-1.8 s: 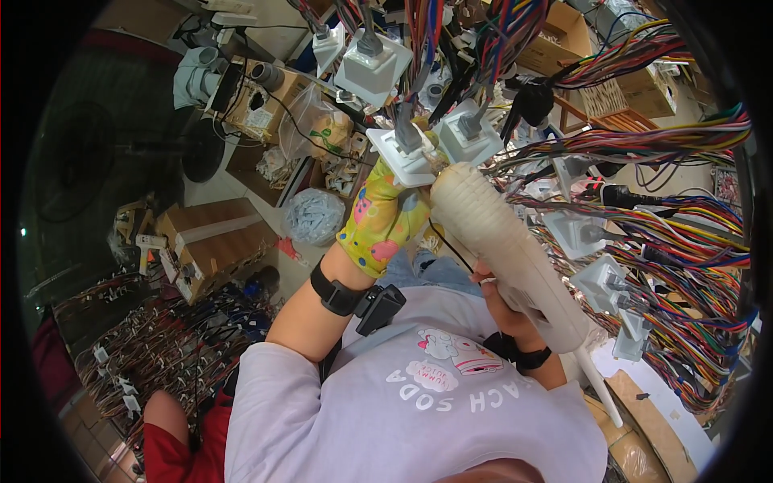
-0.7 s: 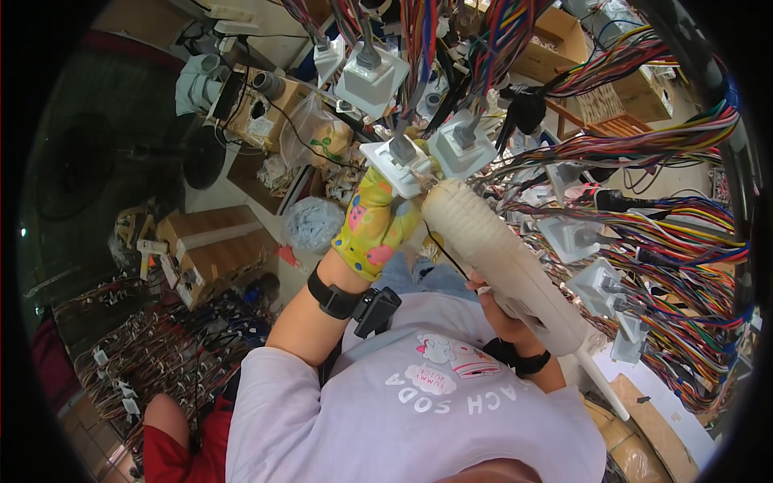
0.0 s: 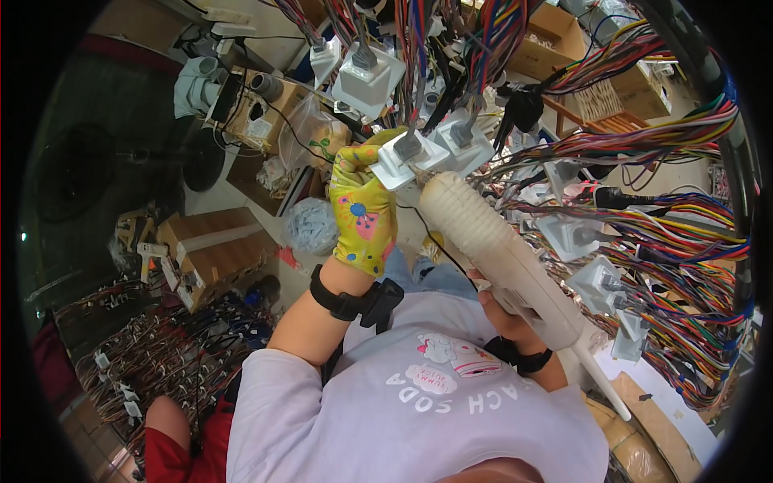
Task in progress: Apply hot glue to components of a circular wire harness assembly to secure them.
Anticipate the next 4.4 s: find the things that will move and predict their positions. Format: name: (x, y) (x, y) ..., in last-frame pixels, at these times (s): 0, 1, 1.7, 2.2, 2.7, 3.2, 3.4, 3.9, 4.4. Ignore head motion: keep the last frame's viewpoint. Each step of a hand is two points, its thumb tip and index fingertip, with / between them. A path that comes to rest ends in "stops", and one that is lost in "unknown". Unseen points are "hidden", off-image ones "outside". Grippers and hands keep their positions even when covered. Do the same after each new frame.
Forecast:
right hand: (488, 291)/(484, 258) (485, 283)/(477, 266) (492, 283)/(490, 269) (491, 281)/(486, 271) (495, 288)/(482, 268) (492, 291)/(494, 279) (488, 287)/(485, 276) (487, 289)/(487, 269) (493, 289)/(487, 277)

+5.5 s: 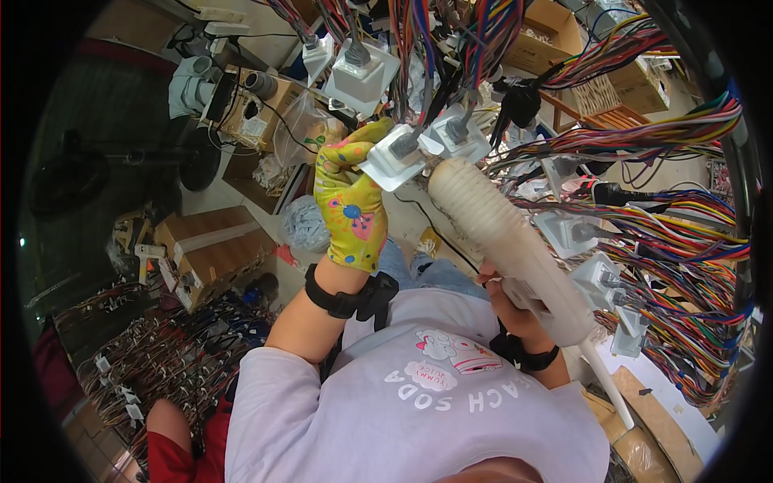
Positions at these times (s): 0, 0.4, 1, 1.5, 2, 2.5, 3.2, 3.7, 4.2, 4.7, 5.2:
white hot glue gun: (512, 250) (516, 249) (517, 252) (516, 253) (504, 265) (504, 265) (507, 265) (522, 259) (514, 257) stops
left hand: (383, 157)/(366, 145) (387, 158)/(365, 147) (384, 154)/(368, 144) (382, 156)/(365, 146) (384, 159)/(364, 146) (382, 158)/(356, 146) (383, 164)/(356, 146) (394, 176)/(384, 147) (399, 173)/(405, 145) (416, 187)/(412, 156) (416, 192)/(409, 158)
right hand: (492, 283)/(491, 267) (495, 285)/(498, 262) (499, 281)/(500, 262) (499, 284)/(498, 271) (501, 289)/(488, 269) (492, 301)/(495, 263) (496, 301)/(496, 261) (498, 304)/(510, 253) (497, 295)/(499, 255) (491, 293)/(493, 260) (493, 293)/(495, 261)

